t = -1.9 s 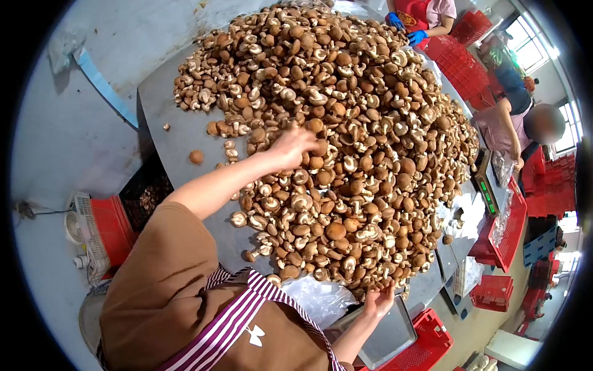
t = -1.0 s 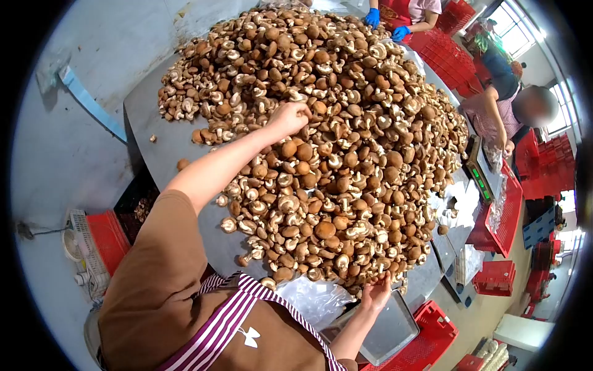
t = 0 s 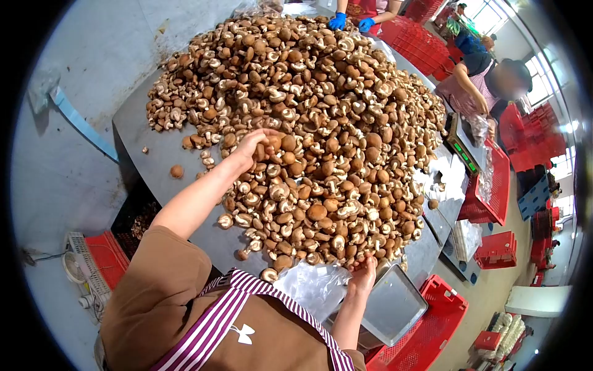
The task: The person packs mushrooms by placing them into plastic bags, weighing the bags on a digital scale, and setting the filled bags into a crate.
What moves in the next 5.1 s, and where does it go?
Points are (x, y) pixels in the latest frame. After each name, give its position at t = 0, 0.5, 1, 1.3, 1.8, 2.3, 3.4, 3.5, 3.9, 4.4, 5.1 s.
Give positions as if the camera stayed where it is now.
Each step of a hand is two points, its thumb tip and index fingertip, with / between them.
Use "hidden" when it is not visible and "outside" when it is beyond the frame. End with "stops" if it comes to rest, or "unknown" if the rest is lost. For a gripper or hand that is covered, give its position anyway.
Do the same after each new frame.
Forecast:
clear plastic bag: (312, 288) (312, 288) (312, 288) (312, 288) (315, 294) (305, 277) (244, 277) (236, 275) (240, 255) (244, 256) (259, 248)
handful of brown mushrooms: (268, 146) (204, 206) hidden hidden hidden hidden hidden hidden hidden hidden hidden
left hand: (267, 140)/(276, 134) (202, 199)/(206, 192) (117, 218)/(114, 219) (200, 226)/(201, 219) (308, 296)/(315, 284) (286, 279)/(292, 275) (196, 266)/(209, 266) (191, 266)/(205, 265) (201, 231)/(195, 226) (227, 212)/(222, 203) (153, 236)/(151, 227)
right hand: (371, 257)/(368, 254) (365, 260)/(362, 256) (356, 268)/(356, 262) (334, 278)/(343, 271) (344, 285)/(340, 288) (315, 288)/(337, 271) (281, 281)/(272, 274) (266, 284)/(258, 275) (264, 274)/(259, 274) (261, 278)/(257, 278) (253, 281)/(251, 275)

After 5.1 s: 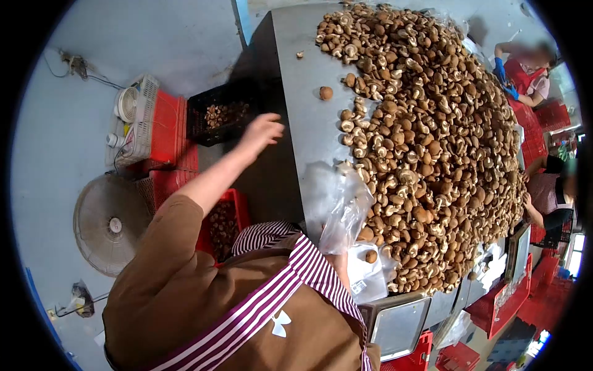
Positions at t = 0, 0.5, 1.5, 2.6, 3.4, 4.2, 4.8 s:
clear plastic bag: (339, 208) (337, 224) (327, 227) (335, 193) (370, 205) (376, 223) (356, 231)
bunch of shiitake mushrooms: hidden hidden (371, 201) (371, 201) (394, 204) (400, 229) (373, 239)
mushroom with white underside: hidden hidden hidden hidden hidden (384, 202) (356, 220)
left hand: (280, 126)/(278, 118) (353, 215)/(367, 195) (297, 198)/(299, 204) (339, 146)/(344, 160) (399, 166)/(392, 172) (389, 216)/(396, 204) (354, 204)/(359, 204)
right hand: (336, 232)/(334, 226) (354, 241)/(363, 223) (383, 238)/(375, 231) (362, 227)/(359, 217) (411, 225)/(399, 223) (397, 242)/(418, 234) (381, 252)/(395, 247)

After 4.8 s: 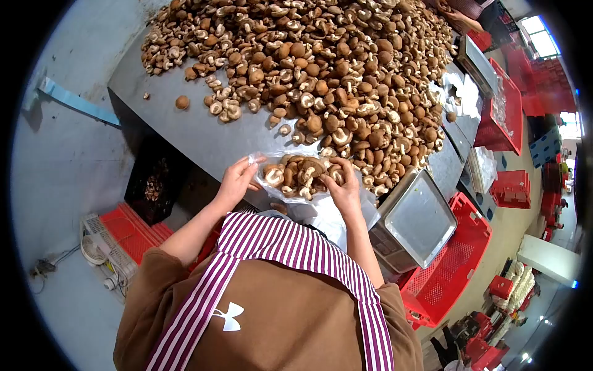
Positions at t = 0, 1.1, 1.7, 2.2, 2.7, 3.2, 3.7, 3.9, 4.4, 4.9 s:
clear plastic bag: (295, 178) (306, 182) (297, 176) (309, 179) (311, 175) (299, 173) (295, 174) (296, 179) (394, 162) (442, 230)
bunch of shiitake mushrooms: (304, 175) (303, 180) (297, 179) (307, 179) (306, 175) (291, 177) (289, 176) (289, 180) (398, 164) (438, 229)
mushroom with white underside: (273, 174) (256, 133) (263, 127) (317, 177) hidden hidden hidden hidden hidden hidden
small brown mushroom: hidden hidden hidden hidden hidden (302, 119) (134, 164) hidden hidden hidden
large brown mushroom: hidden hidden hidden hidden hidden hidden hidden hidden (286, 206) (402, 196)
left hand: (256, 165)/(265, 160) (256, 179)/(261, 181) (265, 133)/(260, 114) (311, 180)/(317, 167) (285, 153)/(290, 146) (299, 132)/(301, 119) (161, 155)/(152, 144) (229, 162)/(226, 159) (283, 211)/(290, 203) (395, 207)/(409, 185)
right hand: (324, 178)/(332, 162) (364, 183)/(362, 177) (340, 171)/(338, 166) (353, 166)/(351, 162) (358, 173)/(357, 167) (348, 173)/(346, 168) (343, 167)/(342, 164) (344, 163)/(342, 166) (435, 197)/(435, 189) (491, 244)/(495, 230)

